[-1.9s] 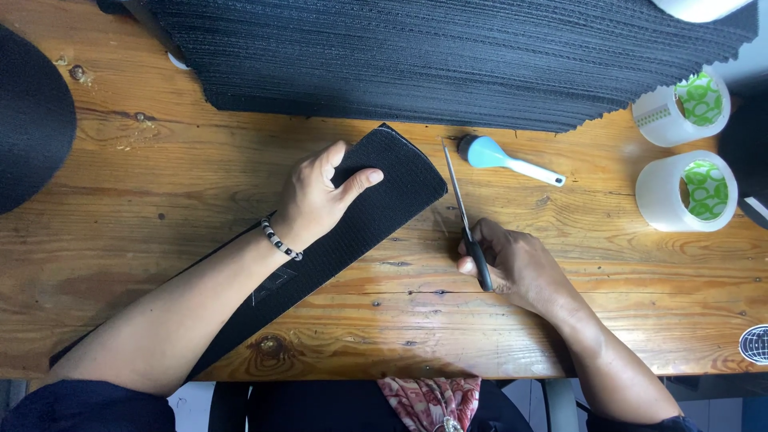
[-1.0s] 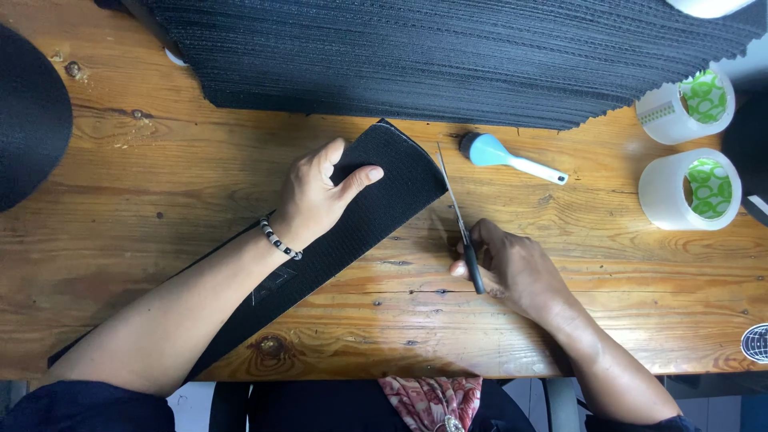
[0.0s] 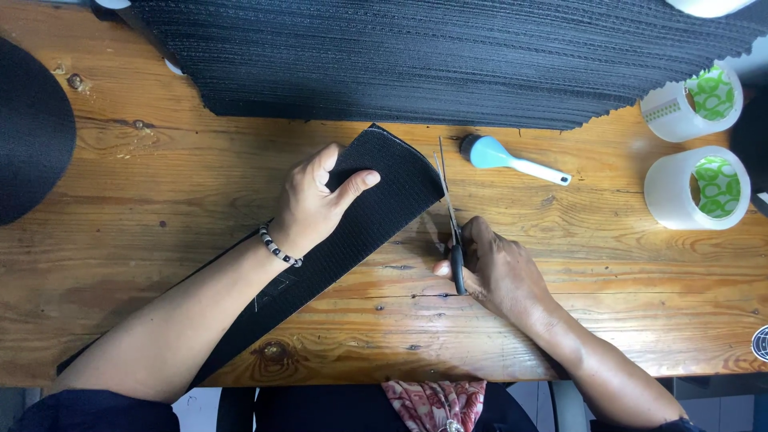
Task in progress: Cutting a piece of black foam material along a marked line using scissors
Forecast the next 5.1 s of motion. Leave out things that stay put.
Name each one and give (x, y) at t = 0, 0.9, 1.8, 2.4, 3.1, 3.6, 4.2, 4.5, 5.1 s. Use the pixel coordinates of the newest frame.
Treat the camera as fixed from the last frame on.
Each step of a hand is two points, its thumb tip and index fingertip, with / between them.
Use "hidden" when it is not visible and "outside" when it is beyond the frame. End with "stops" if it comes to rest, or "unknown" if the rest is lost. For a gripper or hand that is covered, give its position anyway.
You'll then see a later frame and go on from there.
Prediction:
right hand: (439, 265)/(463, 246) (427, 257)/(441, 244) (424, 259)/(445, 248) (423, 263)/(437, 255) (423, 261)/(447, 251) (427, 264)/(448, 251) (426, 261)/(446, 250) stops

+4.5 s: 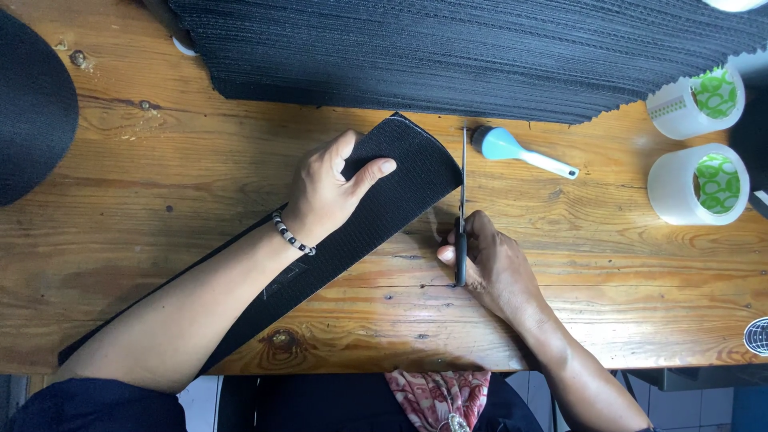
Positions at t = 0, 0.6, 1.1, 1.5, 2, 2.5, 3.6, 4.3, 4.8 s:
black-handled scissors: (462, 211) (461, 212) (463, 211) (463, 211) (464, 213) (496, 199) (457, 215) stops
right hand: (440, 249)/(456, 241) (435, 246)/(457, 241) (441, 248)/(465, 240) (443, 249)/(467, 241) (446, 247)/(468, 244) (463, 240)/(480, 235) (437, 255)/(459, 241) stops

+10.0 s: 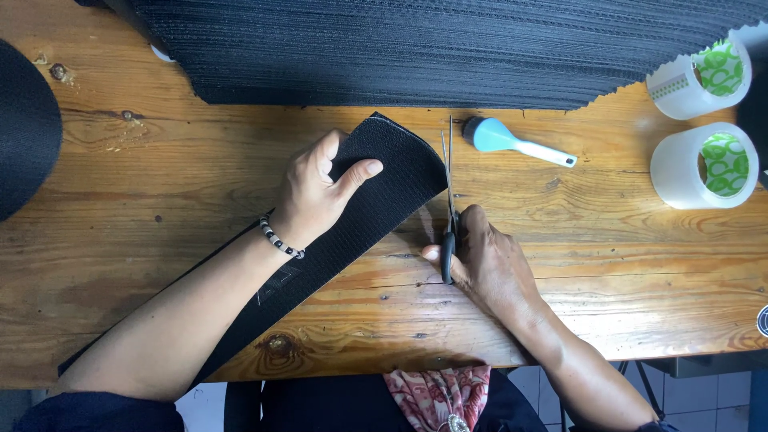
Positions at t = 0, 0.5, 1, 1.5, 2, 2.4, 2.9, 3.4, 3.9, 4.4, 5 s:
long black foam strip: (313, 260) (314, 259) (314, 260) (314, 260) (313, 260) (313, 260) (324, 265) stops
black-handled scissors: (451, 209) (453, 209) (453, 209) (451, 209) (498, 183) (483, 186) (475, 166) (472, 168) (518, 130) (490, 160) (480, 162)
left hand: (378, 159)/(356, 158) (378, 159)/(356, 158) (379, 159)/(354, 158) (379, 160)/(356, 157) (378, 162)/(353, 160) (378, 164)/(352, 164) (398, 170)/(375, 159) (400, 170)/(383, 161) (398, 170)/(375, 173) (394, 169)/(371, 180) (402, 169)/(368, 186)
right hand: (431, 251)/(461, 236) (431, 249)/(463, 238) (432, 249)/(459, 236) (431, 246)/(454, 234) (461, 223)/(480, 218) (463, 229)/(475, 217) (445, 194)/(462, 161) (448, 200)/(462, 170) (482, 182)/(495, 154) (477, 199)/(483, 181) (454, 203)/(464, 177)

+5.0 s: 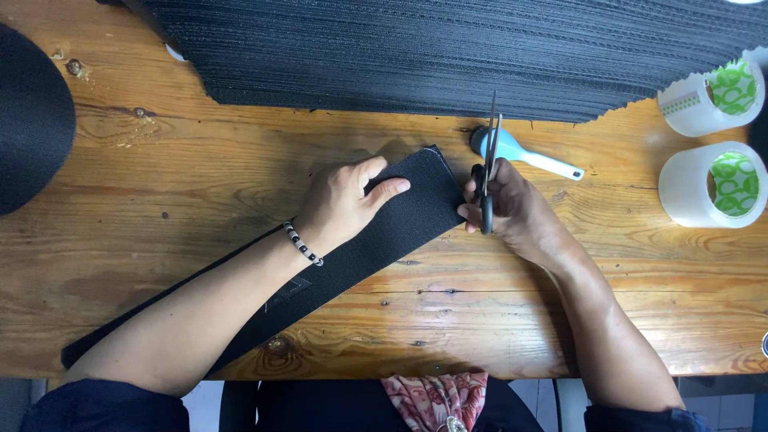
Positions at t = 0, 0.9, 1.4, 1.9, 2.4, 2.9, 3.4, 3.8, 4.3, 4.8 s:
black-handled scissors: (487, 172) (498, 167) (494, 173) (492, 174) (505, 186) (484, 211) (482, 214) (481, 214) (478, 215) (484, 211)
left hand: (409, 176)/(375, 192) (402, 173)/(368, 191) (402, 174)/(385, 174) (405, 179)/(387, 163) (408, 192)/(373, 187) (405, 192)/(359, 190) (405, 194)/(359, 191) (405, 196)/(363, 191) (404, 195)/(363, 188) (403, 193)/(375, 181)
right hand: (460, 211)/(470, 187) (466, 217)/(477, 188) (450, 209)/(465, 184) (451, 211)/(466, 184) (494, 226)/(497, 210) (497, 251)/(494, 247) (482, 261)/(503, 240) (480, 264)/(496, 221) (477, 264)/(503, 229) (483, 264)/(507, 231)

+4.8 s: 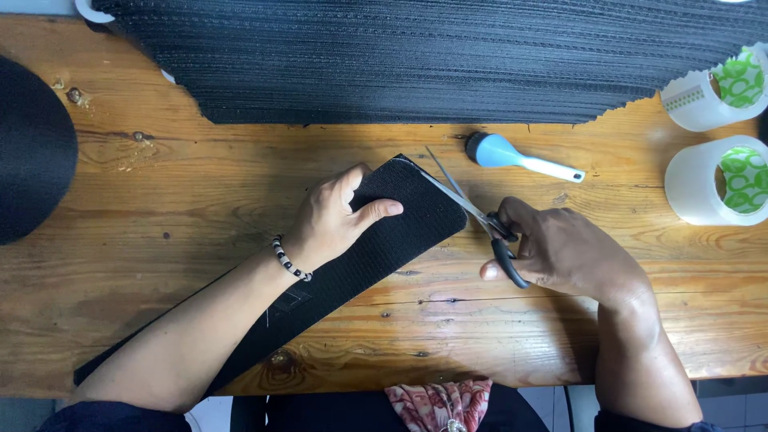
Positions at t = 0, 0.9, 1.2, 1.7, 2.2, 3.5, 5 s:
right hand: (483, 273)/(507, 237) (479, 286)/(501, 241) (475, 283)/(502, 240) (474, 284)/(505, 243) (473, 280)/(501, 236) (468, 268)/(505, 235) (469, 253)/(497, 228)

